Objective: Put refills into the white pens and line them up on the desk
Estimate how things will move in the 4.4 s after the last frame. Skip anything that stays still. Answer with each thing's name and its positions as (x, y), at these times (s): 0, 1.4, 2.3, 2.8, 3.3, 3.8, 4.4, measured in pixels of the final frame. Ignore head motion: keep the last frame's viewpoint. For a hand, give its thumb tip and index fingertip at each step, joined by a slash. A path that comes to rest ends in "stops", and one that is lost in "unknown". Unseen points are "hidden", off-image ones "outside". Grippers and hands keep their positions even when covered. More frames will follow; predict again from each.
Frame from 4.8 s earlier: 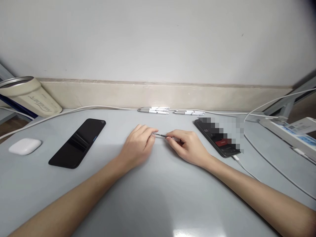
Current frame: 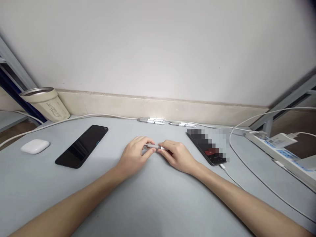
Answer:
white pen: (159, 147) (163, 142) (166, 140) (160, 148) stops
gray pen grip section: (151, 146) (157, 139) (162, 137) (154, 148) stops
left hand: (153, 148)/(154, 147) (153, 148)/(151, 139) (155, 148)/(153, 145) (153, 145)/(149, 151) (154, 147)/(152, 145) (153, 146)/(152, 147) (154, 145)/(152, 150)
right hand: (160, 150)/(158, 151) (164, 145)/(159, 142) (167, 144)/(162, 143) (161, 152)/(158, 150) stops

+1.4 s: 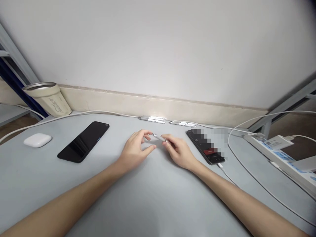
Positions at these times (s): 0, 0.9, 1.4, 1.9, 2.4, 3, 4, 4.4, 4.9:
white pen: (163, 140) (167, 138) (160, 146) (161, 146) (162, 146) (162, 146) (160, 148) (162, 149) (162, 145)
gray pen grip section: (157, 137) (163, 134) (154, 146) (154, 144) (155, 144) (155, 145) (154, 146) (156, 147) (157, 143)
left hand: (153, 145)/(151, 136) (155, 145)/(153, 143) (153, 142)/(150, 148) (154, 144)/(152, 143) (154, 143)/(152, 144) (154, 142)/(152, 147) (154, 144)/(151, 149) (154, 146)/(152, 151) (155, 142)/(156, 136)
right hand: (164, 143)/(159, 140) (167, 141)/(162, 140) (161, 149)/(158, 148) (161, 148)/(158, 147) (161, 148)/(159, 147) (161, 148)/(159, 147) (161, 149)/(159, 152) (161, 151)/(161, 156) (164, 146)/(166, 153)

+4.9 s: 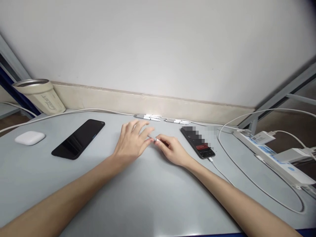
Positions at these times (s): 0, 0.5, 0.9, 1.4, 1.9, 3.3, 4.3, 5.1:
white pen: (156, 140) (167, 129) (155, 137) (163, 132) (177, 117) (179, 120) stops
white pen: hidden hidden hidden hidden hidden (143, 119) (151, 135) (149, 139)
gray pen grip section: (152, 139) (168, 122) (149, 132) (154, 134) (169, 118) hidden hidden hidden
gray pen grip section: hidden hidden hidden hidden hidden (136, 118) (145, 130) (143, 137)
left hand: (150, 138)/(151, 133) (146, 140)/(146, 133) (149, 140)/(145, 144) (146, 147)/(146, 149) (142, 147)/(144, 152) (146, 147)/(145, 151) (150, 142)/(148, 137) (146, 139)/(145, 139)
right hand: (158, 141)/(160, 148) (166, 131)/(163, 136) (154, 141)/(156, 148) (164, 135)/(167, 137) (181, 120)/(178, 120) (144, 121)/(144, 123) (151, 138)/(156, 143) (152, 142)/(154, 145)

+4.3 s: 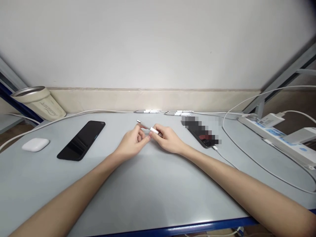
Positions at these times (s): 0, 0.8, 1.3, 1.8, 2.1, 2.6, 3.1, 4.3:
gray pen grip section: (144, 126) (143, 132) (144, 134) stops
left hand: (150, 137)/(148, 132) (146, 134)/(145, 134) (145, 136)/(145, 134) (144, 135)/(143, 137) (144, 136)/(144, 135) (145, 136)/(143, 140) (145, 135)/(145, 136) (144, 133)/(144, 139)

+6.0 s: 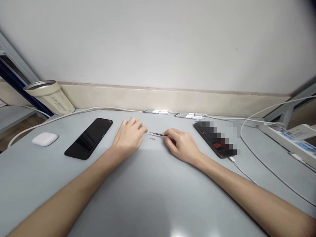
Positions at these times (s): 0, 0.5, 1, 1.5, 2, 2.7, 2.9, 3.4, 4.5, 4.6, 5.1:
white pen: (163, 136) (177, 127) (172, 129) (163, 136) stops
gray pen grip section: hidden hidden hidden (149, 141) (150, 141) (146, 138) (146, 138) (146, 138) (145, 134) stops
left hand: (140, 134)/(146, 134) (154, 140)/(153, 143) (151, 139)/(151, 143) (144, 139)/(148, 142) (143, 139)/(146, 142) (144, 138)/(148, 138) (145, 137)/(148, 139) (146, 137)/(149, 139) (143, 134)/(144, 135) (143, 134)/(145, 137) (147, 135)/(147, 140)
right hand: (168, 137)/(166, 140) (173, 128)/(172, 129) (170, 130)/(166, 133) (165, 138)/(161, 137) stops

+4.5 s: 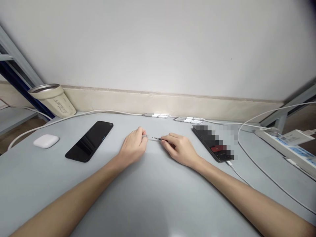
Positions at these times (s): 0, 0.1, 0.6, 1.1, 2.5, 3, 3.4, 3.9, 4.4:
gray pen grip section: (145, 138) (146, 137) (148, 137) (150, 138) (155, 141) stops
left hand: (143, 137)/(144, 139) (143, 137)/(145, 140) (147, 138)/(147, 143) (148, 139)/(149, 143) (155, 141)/(158, 142) (154, 137)/(153, 142) stops

